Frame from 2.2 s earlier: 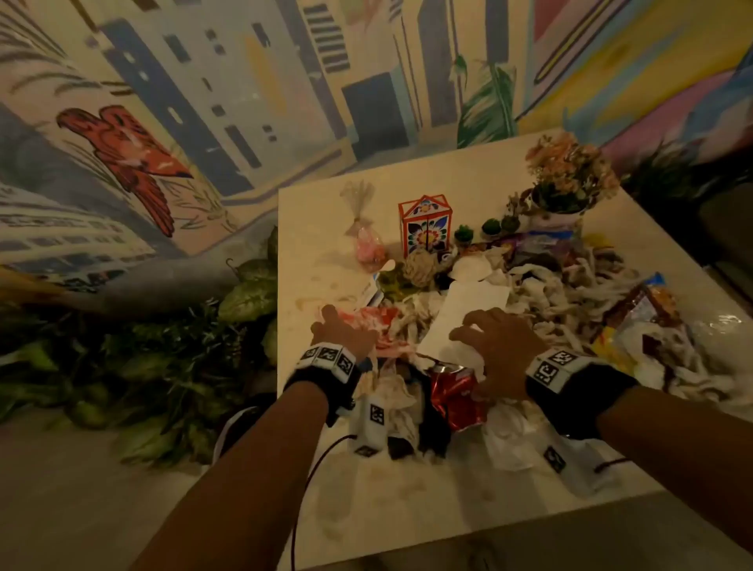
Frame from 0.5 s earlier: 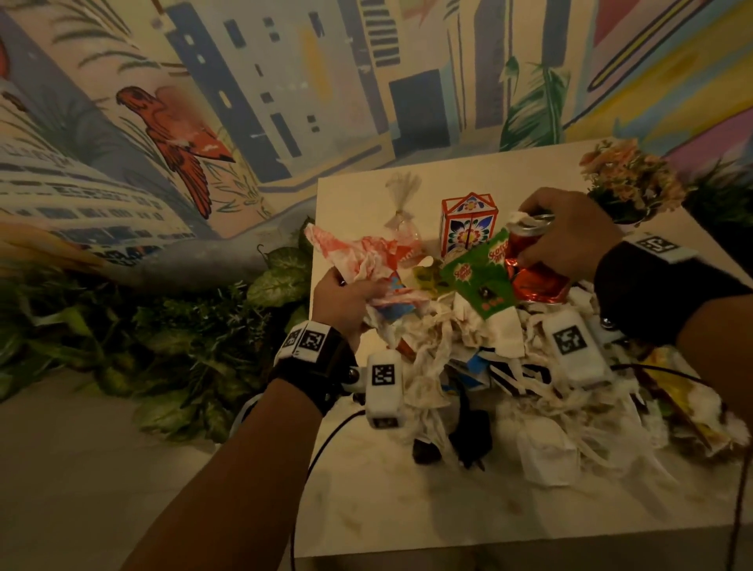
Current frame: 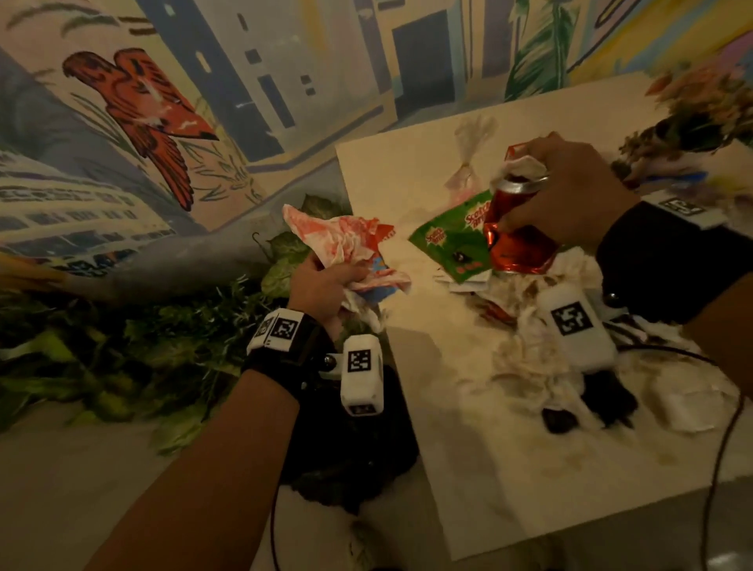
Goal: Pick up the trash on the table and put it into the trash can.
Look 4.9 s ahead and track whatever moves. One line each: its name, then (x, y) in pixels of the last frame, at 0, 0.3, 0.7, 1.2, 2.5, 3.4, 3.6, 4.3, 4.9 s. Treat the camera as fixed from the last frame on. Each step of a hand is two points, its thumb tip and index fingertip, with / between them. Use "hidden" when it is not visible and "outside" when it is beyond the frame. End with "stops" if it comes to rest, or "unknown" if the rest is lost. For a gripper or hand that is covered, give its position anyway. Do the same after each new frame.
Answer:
red and white crumpled wrapper: (344, 241) (259, 304) (279, 381) (293, 414) hidden hidden hidden hidden hidden
crushed red can with green packet: (500, 233) (362, 299) (327, 390) (334, 420) hidden hidden hidden hidden hidden
crumpled white printed packaging: (464, 280) (464, 280) (464, 280) (464, 280) (464, 280) (464, 280) (464, 280) (489, 274) (498, 212)
striped paper cup with blue wrapper: (630, 315) (630, 315) (630, 315) (630, 315) (630, 315) (630, 315) (637, 301) (664, 246) (691, 192)
left hand: (367, 270)/(357, 249) (282, 321)/(270, 302) (293, 394)/(283, 388) (315, 424)/(295, 428) (417, 277)/(414, 274) (544, 304)/(490, 268) (531, 306)/(480, 250) (511, 284)/(501, 259) (518, 226)/(504, 177)
right hand: (496, 224)/(505, 180) (356, 291)/(359, 264) (325, 369)/(325, 359) (333, 400)/(334, 401) (566, 271)/(564, 269) (574, 342)/(557, 275) (579, 334)/(554, 282) (592, 286)/(574, 257) (676, 207)/(669, 176)

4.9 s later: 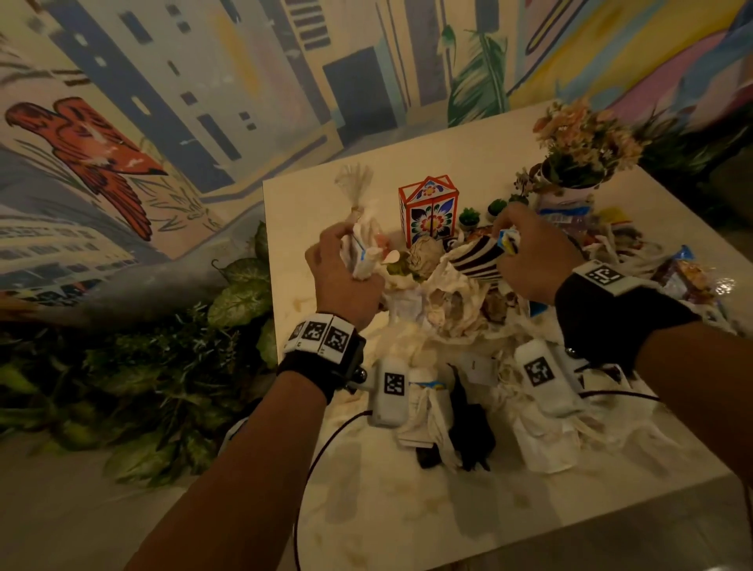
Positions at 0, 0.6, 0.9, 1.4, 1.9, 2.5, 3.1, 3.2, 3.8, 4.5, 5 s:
crumpled white printed packaging: (367, 259) (363, 260) (347, 260) (273, 289) (164, 376) (236, 443) hidden hidden hidden hidden hidden
striped paper cup with blue wrapper: (480, 257) (506, 229) (500, 218) (364, 248) (145, 371) (262, 436) (249, 446) (249, 446) hidden hidden hidden
left hand: (370, 278)/(352, 233) (365, 267)/(347, 219) (351, 271)/(329, 229) (266, 298)/(260, 290) (152, 382)/(140, 355) (234, 449)/(226, 428) (226, 461)/(213, 448) (207, 461)/(201, 449) (200, 387)/(203, 386) (375, 416)/(362, 349) (462, 420)/(397, 345)
right hand: (507, 259)/(496, 231) (531, 224)/(518, 197) (526, 208)/(517, 184) (398, 231)/(391, 210) (187, 356)/(180, 341) (268, 434)/(279, 431) (269, 440)/(288, 435) (261, 446)/(275, 442) (239, 434)/(244, 427) (462, 438)/(468, 385) (506, 425)/(503, 355)

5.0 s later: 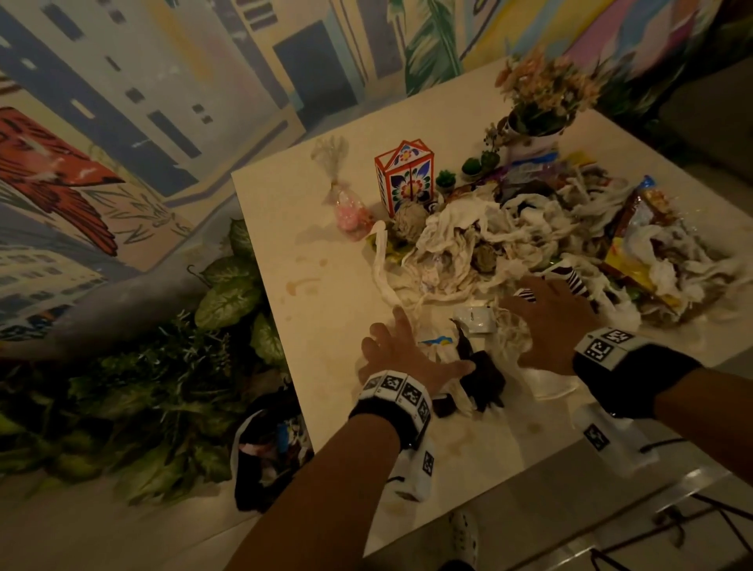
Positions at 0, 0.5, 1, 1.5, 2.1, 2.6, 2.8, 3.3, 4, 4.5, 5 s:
white and blue carton with tissue: (438, 350) (427, 354) (427, 358) (409, 352) (405, 358) (401, 339) (399, 328) (385, 278) (227, 326) (205, 428) (261, 443)
yellow-green scrap with tissues: (391, 247) (391, 247) (391, 247) (391, 247) (401, 282) (416, 258) (429, 264) (436, 189) (296, 213) (188, 367) (291, 420)
long dark peel: (459, 371) (459, 371) (436, 391) (428, 369) (423, 381) stops
short dark peel: (484, 380) (484, 380) (467, 353) (467, 341) stops
left hand: (472, 365)/(398, 309) (427, 366)/(396, 321) (415, 358)/(401, 322) (388, 357)/(389, 332) (387, 364)/(387, 339) (381, 343)/(380, 318) (380, 336)/(380, 306) (375, 293)/(377, 272) (221, 340)/(221, 321) (190, 429)/(196, 427) (254, 454)/(248, 452)
right hand: (512, 362)/(499, 300) (468, 398)/(461, 313) (474, 351)/(466, 320) (449, 306)/(402, 270) (433, 299)/(413, 279) (438, 283)/(426, 255) (452, 266)/(449, 267) (465, 184)/(457, 180) (306, 215)/(302, 211) (190, 383)/(186, 378) (301, 428)/(297, 432)

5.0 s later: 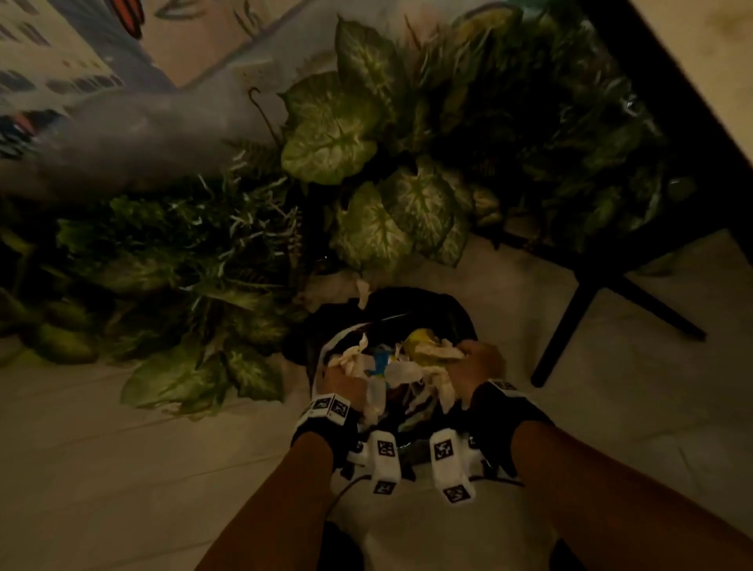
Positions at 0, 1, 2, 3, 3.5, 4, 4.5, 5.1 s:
left hand: (360, 387)/(343, 380) (648, 82)/(648, 71) outside outside outside outside unknown

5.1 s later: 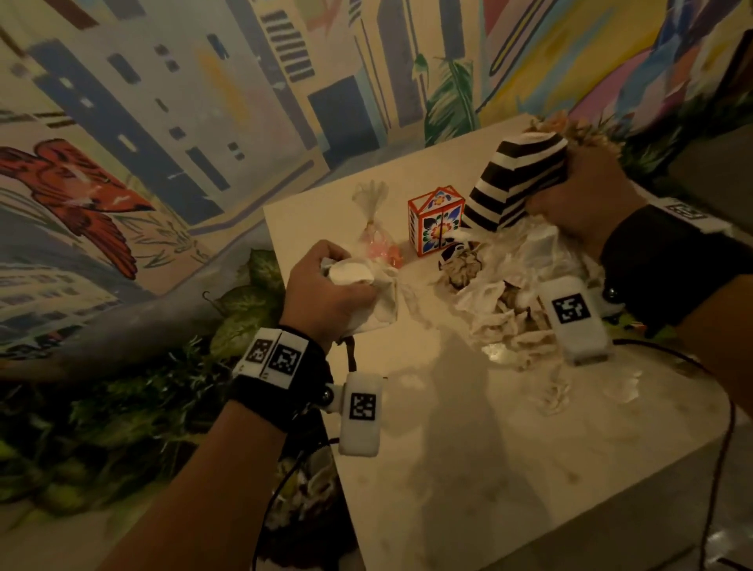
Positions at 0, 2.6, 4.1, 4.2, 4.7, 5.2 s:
black and white striped paper cup: (515, 180) (301, 455) hidden hidden hidden hidden
white plastic cup: (360, 286) (277, 473) hidden hidden hidden hidden
left hand: (389, 286)/(355, 271) (293, 493)/(275, 475) (317, 357)/(320, 354) (326, 344)/(329, 340) (449, 283)/(427, 263) (503, 292)/(454, 252)
right hand: (522, 202)/(516, 183) (306, 452)/(322, 443) (515, 337)/(513, 333) (538, 336)/(536, 333) (575, 266)/(577, 257) (540, 312)/(516, 254)

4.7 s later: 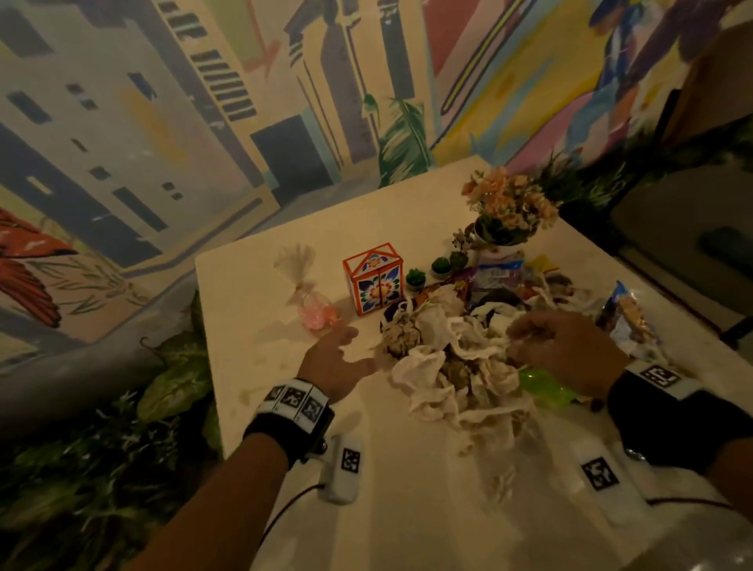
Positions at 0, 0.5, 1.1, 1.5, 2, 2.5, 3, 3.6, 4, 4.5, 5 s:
crumpled brown paper ball: (401, 336) (412, 329) (395, 340) (383, 338) (327, 329) (291, 411) (103, 433) outside outside (190, 557) (206, 554)
wad of stained white tissues: (461, 353) (462, 344) (453, 338) (464, 305) (472, 267) (414, 325) (349, 289) (127, 474) (159, 540) (233, 543) (260, 542)
left hand: (379, 361)/(358, 334) (442, 364)/(393, 313) (418, 364)/(384, 339) (415, 363)/(375, 339) (368, 370)/(338, 324) (320, 453)/(293, 404) (146, 468)/(134, 415) outside/(14, 535) outside (208, 560)/(196, 548) outside/(210, 552)
right hand: (507, 351)/(509, 340) (478, 392)/(456, 319) (469, 355)/(456, 331) (480, 309)/(465, 287) (449, 266)/(465, 259) (385, 324)/(388, 316) (312, 283)/(314, 272) (87, 472)/(81, 469) (129, 536)/(138, 525) (213, 540)/(225, 522) (246, 541)/(249, 509)

